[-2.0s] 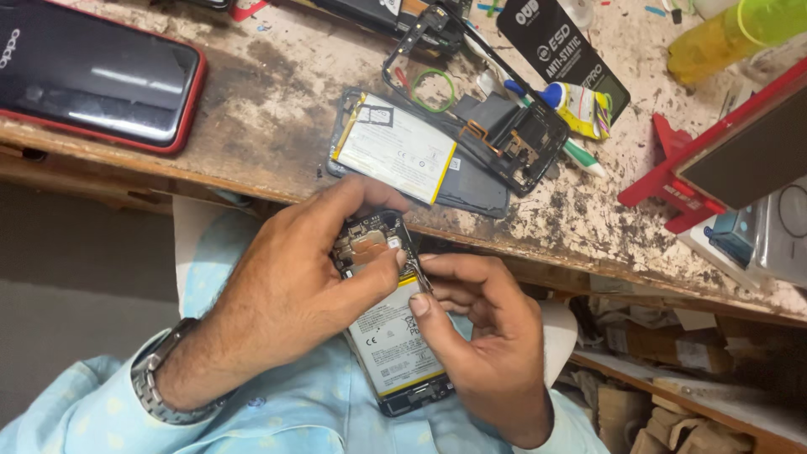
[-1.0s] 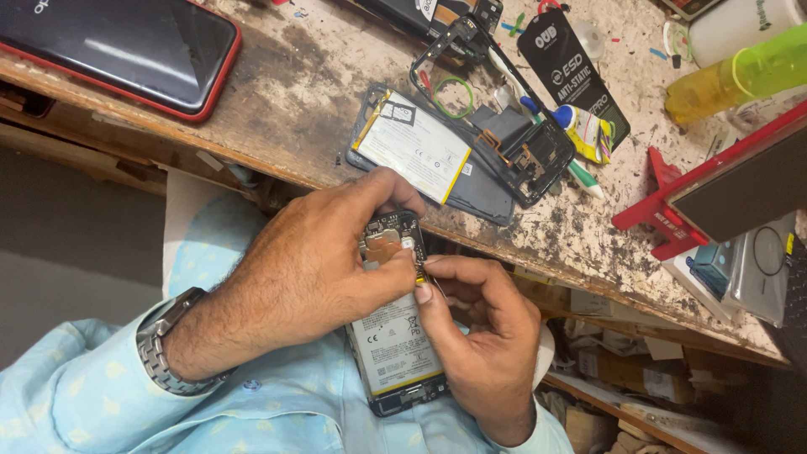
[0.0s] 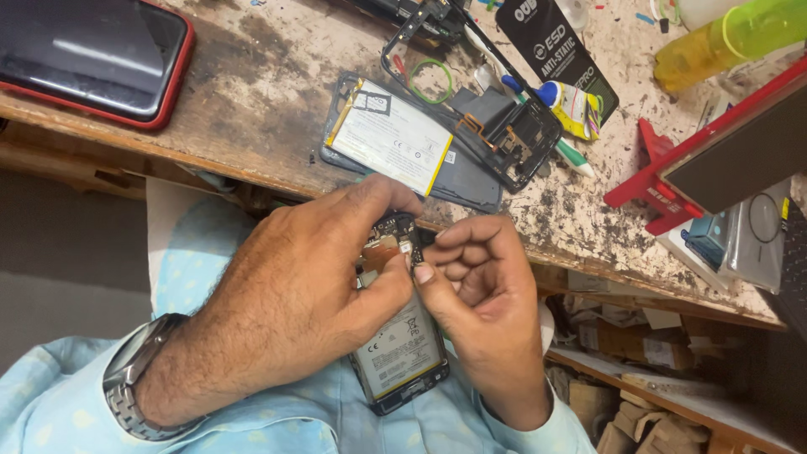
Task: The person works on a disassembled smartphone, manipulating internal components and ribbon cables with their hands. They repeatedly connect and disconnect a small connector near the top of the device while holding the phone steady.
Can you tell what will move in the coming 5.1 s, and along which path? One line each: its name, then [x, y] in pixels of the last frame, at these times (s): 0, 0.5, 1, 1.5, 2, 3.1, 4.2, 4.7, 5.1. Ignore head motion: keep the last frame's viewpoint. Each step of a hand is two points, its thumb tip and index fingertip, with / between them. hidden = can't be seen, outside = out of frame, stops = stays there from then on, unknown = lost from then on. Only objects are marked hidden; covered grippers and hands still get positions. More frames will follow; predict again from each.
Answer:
left hand: [399, 265]/[403, 213] [403, 269]/[404, 210] [403, 264]/[406, 221] [401, 263]/[405, 214] [403, 260]/[404, 217] [404, 265]/[409, 212] [414, 267]/[413, 211] [410, 264]/[415, 206] [421, 263]/[415, 173]
right hand: [421, 270]/[446, 234] [426, 268]/[445, 236] [428, 269]/[446, 241] [426, 267]/[446, 241] [426, 268]/[449, 251] [428, 270]/[447, 260] [428, 289]/[447, 262] [424, 291]/[443, 261] [426, 295]/[448, 247]

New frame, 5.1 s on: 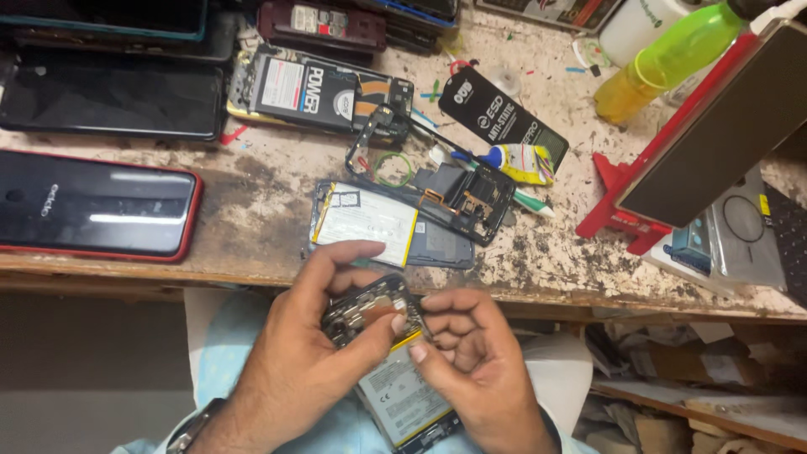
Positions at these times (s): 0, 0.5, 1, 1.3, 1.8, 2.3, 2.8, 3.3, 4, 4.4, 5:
opened smartphone with exposed battery and circuit board: [392, 363] [409, 323] [397, 285] [388, 293] [388, 293] [388, 293] [388, 295] [391, 296] [398, 294] stops
left hand: [395, 325]/[378, 249] [404, 323]/[398, 262] [394, 276]/[392, 248] [393, 280]/[382, 255] [398, 285]/[388, 246] [397, 287]/[386, 249] [396, 289]/[389, 245] [396, 290]/[388, 248] [402, 294]/[390, 260] [403, 295]/[385, 257] [405, 299]/[383, 268]
right hand: [414, 350]/[428, 302] [440, 307]/[461, 267] [464, 279]/[480, 246] [450, 267]/[462, 255] [438, 267]/[464, 251] [428, 276]/[439, 261] [430, 278]/[439, 264] [435, 281]/[448, 266] [453, 269]/[473, 250] [451, 268]/[472, 244] [451, 268]/[473, 239]

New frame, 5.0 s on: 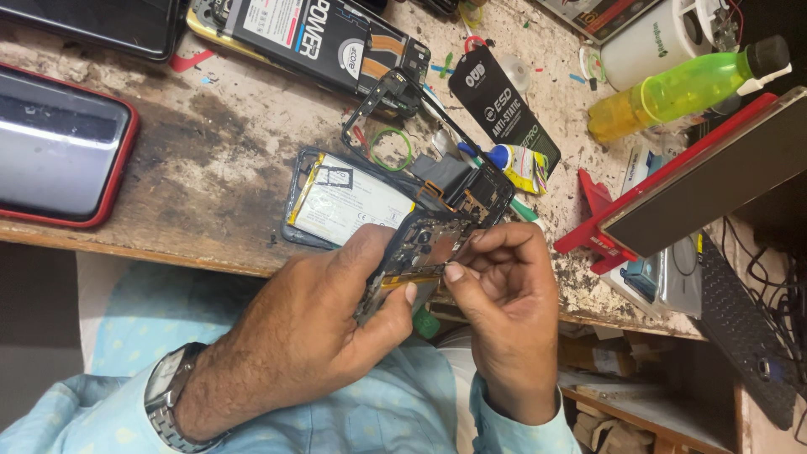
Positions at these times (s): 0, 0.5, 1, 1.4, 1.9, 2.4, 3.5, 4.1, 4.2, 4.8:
left hand: [408, 302]/[384, 262] [409, 298]/[387, 257] [408, 298]/[387, 257] [409, 297]/[386, 258] [398, 290]/[392, 246] [402, 278]/[410, 239] [401, 276]/[411, 234] [399, 276]/[406, 237] [399, 277]/[409, 232] [397, 279]/[400, 244]
right hand: [454, 269]/[483, 242] [451, 266]/[482, 241] [452, 265]/[485, 242] [451, 266]/[484, 244] [459, 268]/[488, 244] [467, 269]/[488, 249] [462, 265]/[473, 235] [468, 255]/[470, 241] [473, 255]/[474, 244] [464, 257]/[467, 246]

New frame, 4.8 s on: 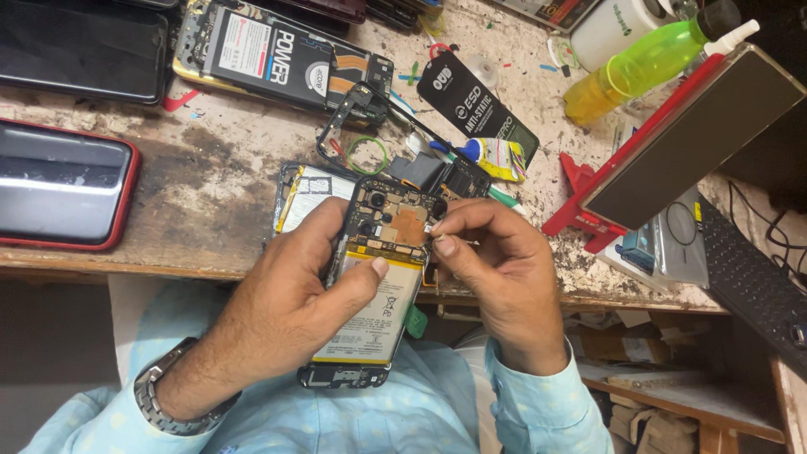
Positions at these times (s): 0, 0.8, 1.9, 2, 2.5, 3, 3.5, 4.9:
right hand: [443, 241]/[444, 231] [435, 250]/[463, 229] [435, 246]/[463, 229] [435, 242]/[464, 228] [436, 241]/[463, 219] [433, 243]/[452, 219] [436, 244]/[453, 217] [436, 240]/[466, 187]

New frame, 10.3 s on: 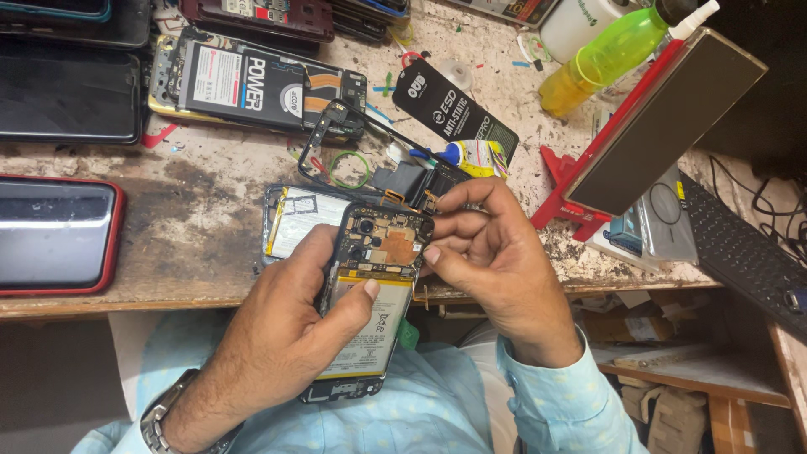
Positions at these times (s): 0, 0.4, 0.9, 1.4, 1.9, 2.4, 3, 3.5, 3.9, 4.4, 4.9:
right hand: [432, 253]/[443, 203] [428, 253]/[441, 202] [427, 251]/[444, 209] [432, 244]/[441, 202] [428, 247]/[418, 228] [428, 247]/[419, 219] [432, 250]/[415, 234] [433, 252]/[414, 237] [423, 243]/[425, 211] [418, 238]/[426, 210] [419, 237]/[432, 198]

